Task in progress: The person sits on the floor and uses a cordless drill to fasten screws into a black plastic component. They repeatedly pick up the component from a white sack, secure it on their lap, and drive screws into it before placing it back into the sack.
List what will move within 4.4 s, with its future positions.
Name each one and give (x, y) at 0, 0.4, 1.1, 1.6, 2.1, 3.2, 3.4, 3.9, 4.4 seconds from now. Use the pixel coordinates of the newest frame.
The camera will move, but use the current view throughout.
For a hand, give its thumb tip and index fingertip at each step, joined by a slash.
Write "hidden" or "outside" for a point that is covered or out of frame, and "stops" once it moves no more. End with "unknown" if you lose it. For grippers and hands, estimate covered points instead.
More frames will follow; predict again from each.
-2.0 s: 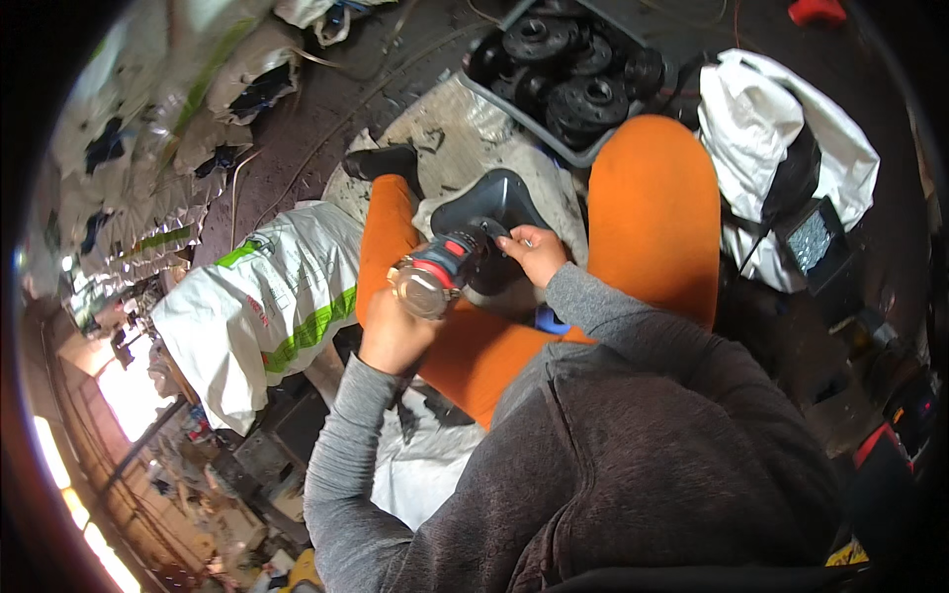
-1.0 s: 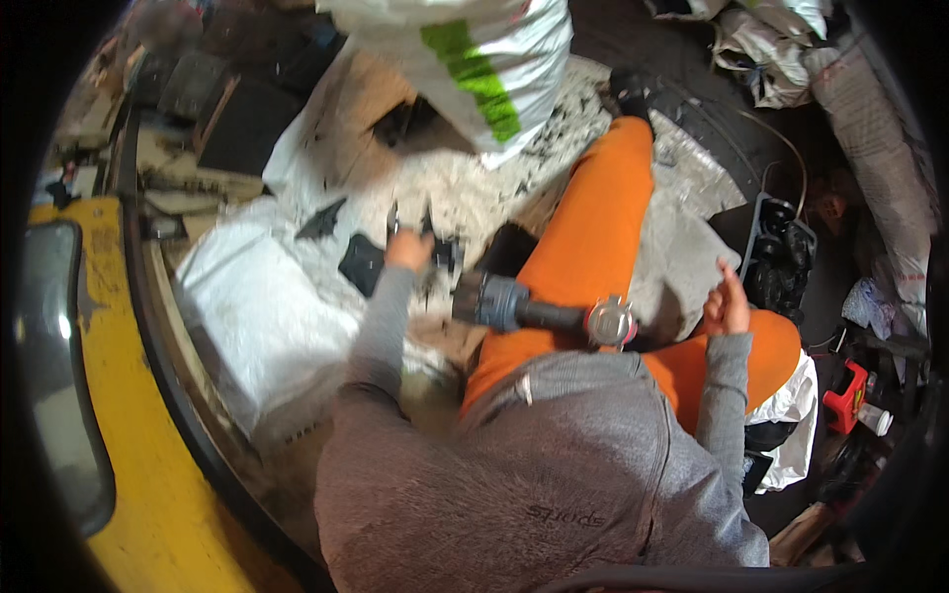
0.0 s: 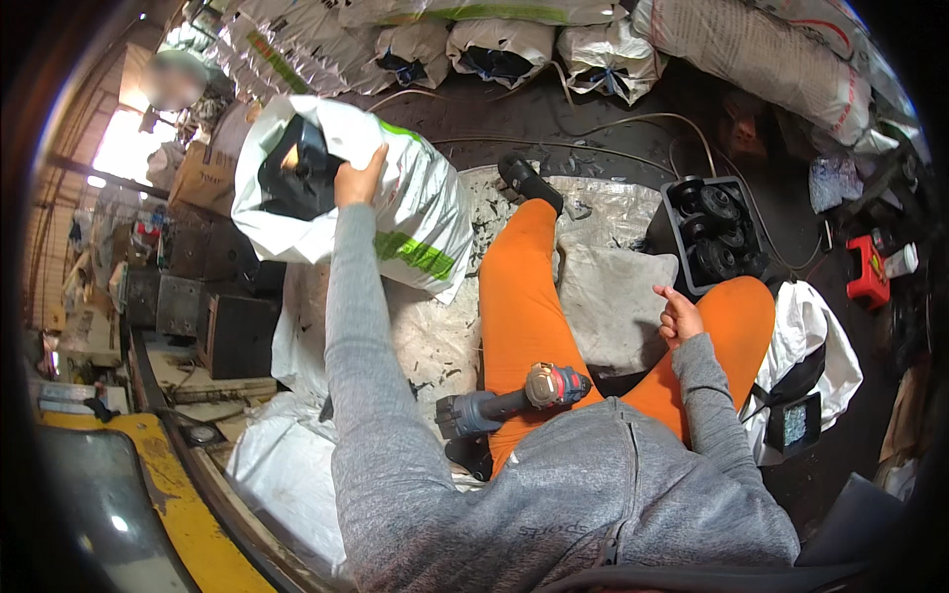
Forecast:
grey and red cordless drill: (543, 388) (543, 388) (529, 396) (507, 398) (542, 395) (543, 401) (537, 389) (555, 357) (567, 366)
black square plastic horn: hidden hidden (293, 191) (482, 182) (625, 303) stops
left hand: (381, 153)/(364, 163) (392, 182)/(375, 183) (283, 171)/(288, 170) (373, 170)/(388, 163) (564, 298)/(562, 280) (545, 422)/(548, 382) (540, 413)/(542, 373) (564, 389)/(573, 359) (575, 394)/(584, 337)
right hand: (668, 286)/(654, 289) (664, 281)/(653, 283) (529, 372)/(522, 368) (529, 408)/(530, 401) (686, 211)/(685, 198) (628, 303)/(633, 305) (631, 292)/(641, 291) (637, 314)/(622, 296) (627, 314)/(613, 306)

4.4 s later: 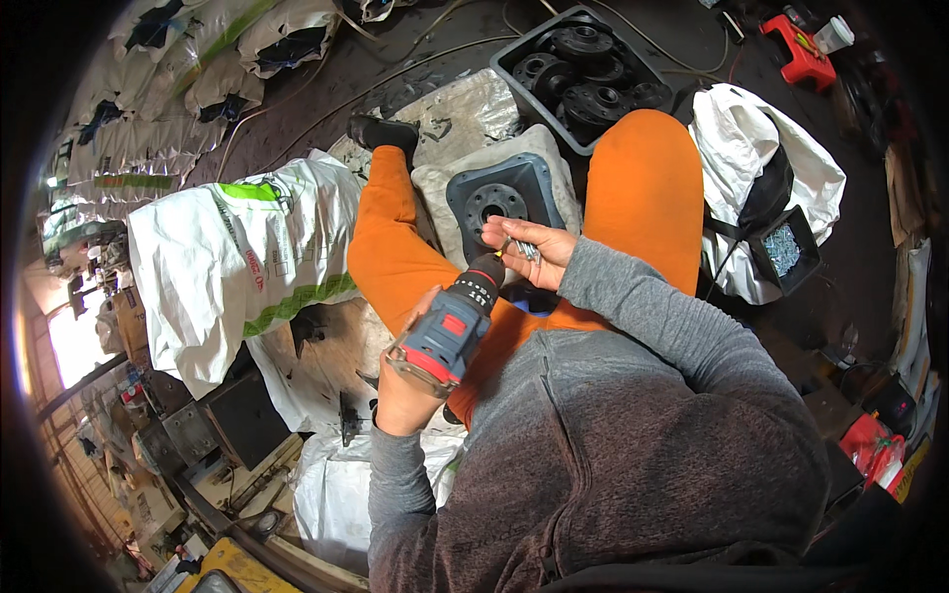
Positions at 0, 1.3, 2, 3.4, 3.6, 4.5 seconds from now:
grey and red cordless drill: (449, 328) (407, 247) (385, 219) (421, 216) (418, 217) (446, 296)
handful of silver screws: (523, 249) hidden hidden hidden hidden (537, 229)
left hand: (470, 355)/(443, 295) (418, 276)/(412, 253) (409, 250)/(401, 229) (435, 245)/(431, 223) (440, 250)/(431, 229) (479, 327)/(472, 293)
right hand: (507, 225)/(490, 222) (499, 209)/(508, 214) (485, 187)/(494, 198) (504, 206)/(519, 213) (505, 198)/(516, 201) (525, 205)/(516, 189)

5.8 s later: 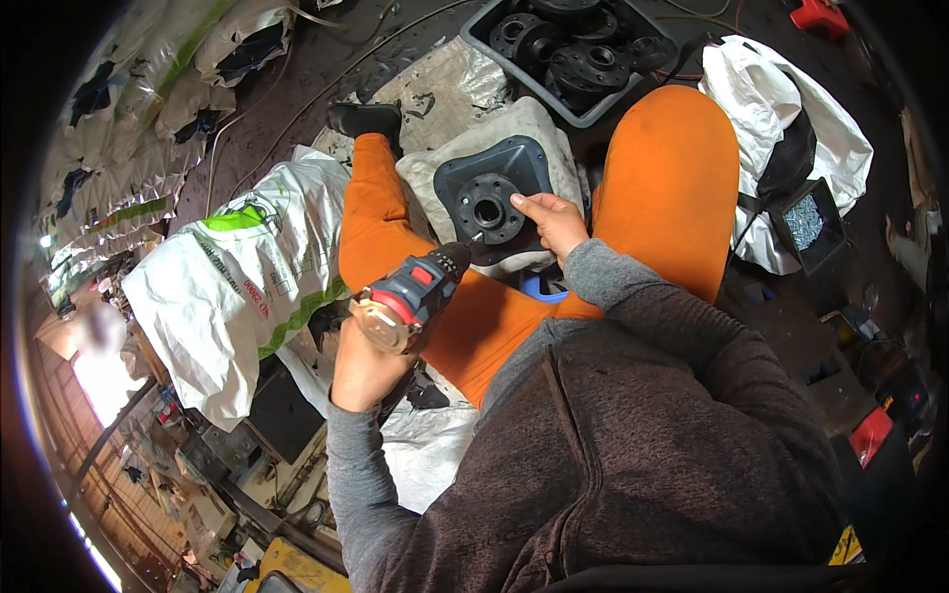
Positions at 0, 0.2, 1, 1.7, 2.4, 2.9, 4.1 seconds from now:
grey and red cordless drill: (412, 295) (413, 294) (476, 258) (431, 319) (497, 344) stops
left hand: (424, 332)/(412, 305) (427, 333)/(416, 300) (450, 292)/(461, 252) (450, 349)/(440, 313) (509, 230)/(511, 210) (513, 221)/(503, 211) (472, 284)/(432, 225)
right hand: (511, 197)/(517, 208) (512, 198)/(525, 211) (511, 195)/(529, 216) (531, 187)/(522, 213) (527, 186)/(533, 209) (538, 190)/(535, 209) (549, 173)/(540, 167)

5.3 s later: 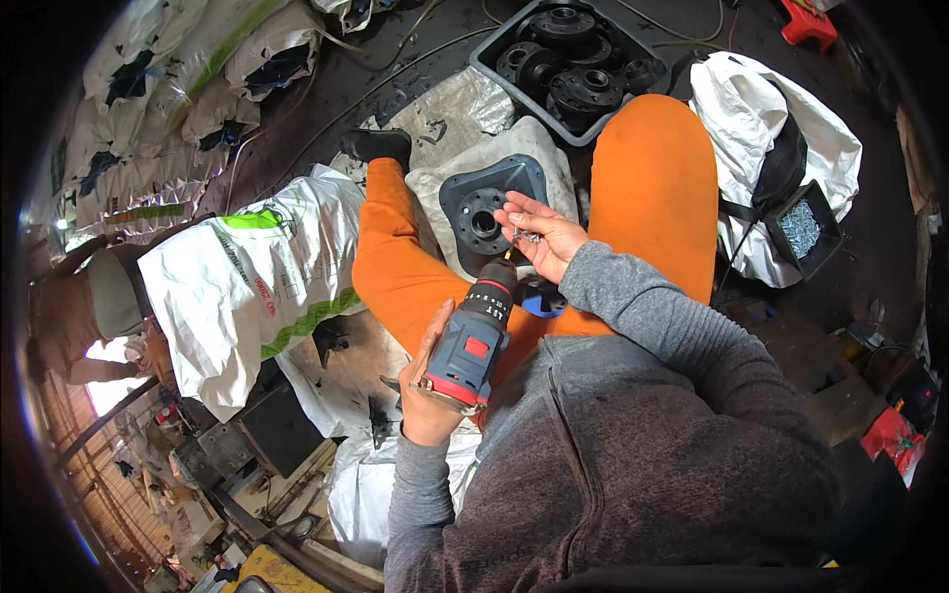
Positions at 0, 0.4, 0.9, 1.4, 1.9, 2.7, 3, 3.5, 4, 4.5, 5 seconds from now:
grey and red cordless drill: (470, 341) (485, 338) (450, 332) (444, 295) (454, 260) (441, 308) (448, 329) (465, 330) (439, 297) (444, 296) (462, 319)
left hand: (487, 367)/(446, 302) (490, 367)/(456, 304) (465, 362)/(440, 305) (450, 328)/(440, 300) (446, 293)/(441, 266) (461, 338)/(458, 311) (475, 353)/(467, 329) (478, 357)/(458, 307) (453, 328)/(448, 301) (457, 328)/(447, 299) (457, 344)/(445, 274)
right hand: (513, 215)/(507, 199) (513, 220)/(508, 206) (515, 214)/(506, 207) (507, 204)/(509, 215) (501, 213)/(501, 223) (526, 203)/(520, 197) (520, 224)/(504, 206) (512, 228)/(498, 215) (522, 219)/(510, 210) (515, 214)/(504, 211) (508, 222)/(495, 224)

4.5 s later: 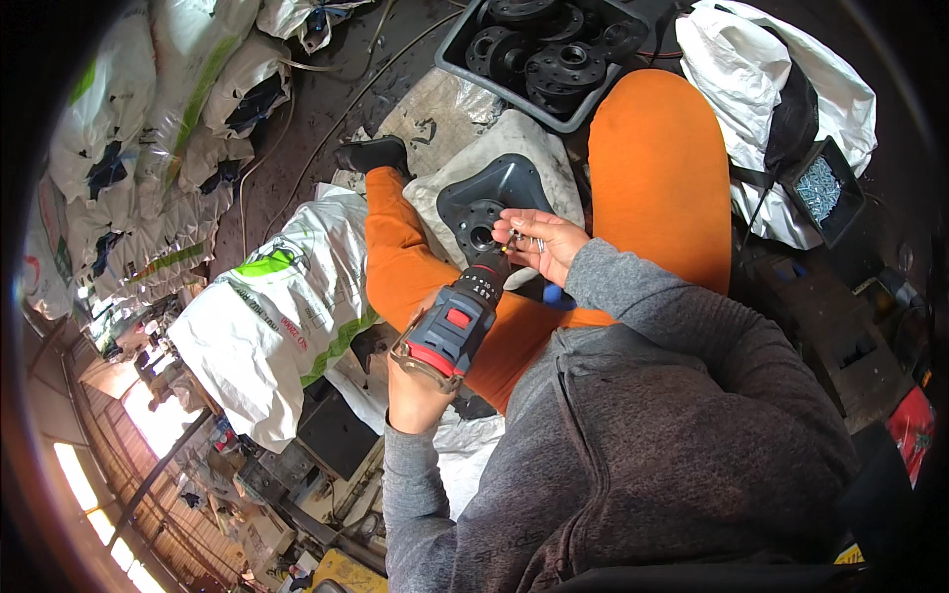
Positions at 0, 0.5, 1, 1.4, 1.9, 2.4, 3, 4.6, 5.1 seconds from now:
grey and red cordless drill: (452, 323) (470, 347) (431, 306) (444, 254) (461, 242) (435, 312) (440, 381) (436, 332) (433, 316)
black square plastic horn: (494, 203) (494, 203) (494, 203) (496, 205) (507, 195) (506, 190) (487, 221) (496, 214) (496, 214)
black round flange with holes: (483, 230) (483, 230) (483, 230) (506, 238) (522, 230) (536, 223) (483, 230) (492, 233) (489, 239)
handful of silver screws: (532, 245) (532, 251) (546, 226) hidden hidden hidden (519, 257) hidden hidden
left hand: (470, 350)/(457, 324) (472, 366)/(448, 304) (451, 336)/(436, 306) (441, 298)/(433, 267) (466, 277)/(455, 219) (469, 325)/(442, 280) (477, 380)/(456, 354) (446, 358)/(435, 340) (442, 347)/(433, 314)
right hand: (514, 219)/(503, 216) (508, 228)/(496, 230) (533, 207)/(521, 200) (511, 219)/(515, 212) (538, 212)/(530, 206) (540, 187)/(536, 176) (499, 241)/(487, 234) (508, 218)/(516, 216) (503, 222)/(513, 223)

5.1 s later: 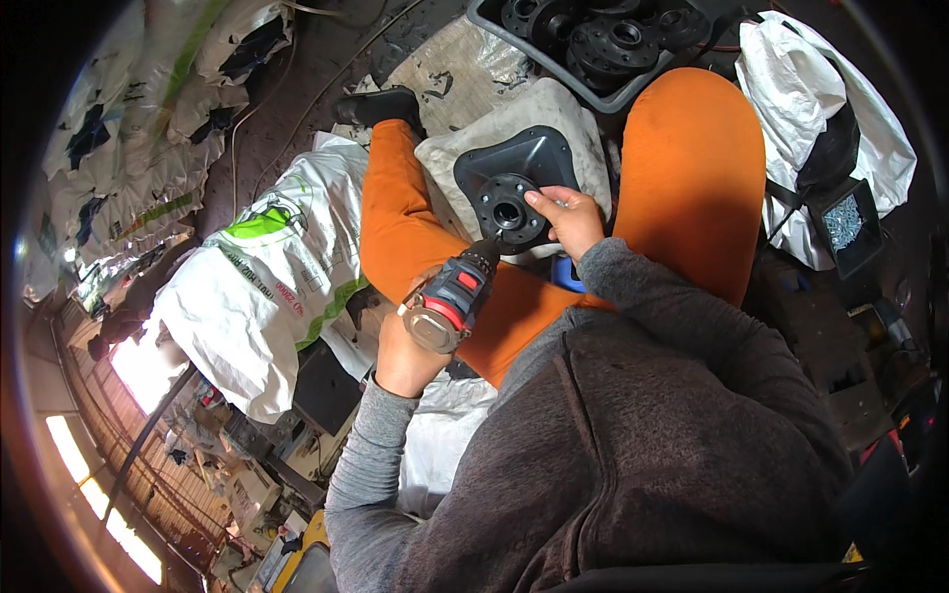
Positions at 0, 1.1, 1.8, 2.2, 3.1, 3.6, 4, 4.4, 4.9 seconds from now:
grey and red cordless drill: (451, 296) (504, 374) (504, 374) (504, 374) (504, 374) (504, 374) (505, 367) (502, 366) (413, 402)
black square plastic horn: (516, 182) (355, 310) (478, 338) hidden hidden hidden hidden hidden hidden
black round flange with holes: (509, 211) (402, 305) hidden hidden hidden hidden hidden hidden hidden
black square plastic horn: hidden hidden hidden (208, 320) (497, 190) (528, 185) stops
black round flange with holes: hidden hidden hidden hidden outside (524, 2) (524, 184) (525, 183) (515, 203)
handful of silver screws: hidden hidden (612, 119) (591, 162) hidden hidden hidden hidden (560, 204)
left hand: (455, 326)/(447, 290) (390, 393)/(364, 335) (438, 331)/(430, 329) (213, 324)/(227, 322) (417, 175)/(426, 167) (437, 288)/(427, 257) (510, 371)/(495, 335) (515, 365)/(496, 327) (464, 391)/(441, 365)
right hand: (526, 195)/(534, 195) (413, 238)/(402, 238) (588, 110)/(571, 90) (556, 141)/(541, 126) outside (545, 11)/(542, 1) (546, 194)/(545, 190) (544, 195)/(544, 189) (544, 190)/(513, 174)

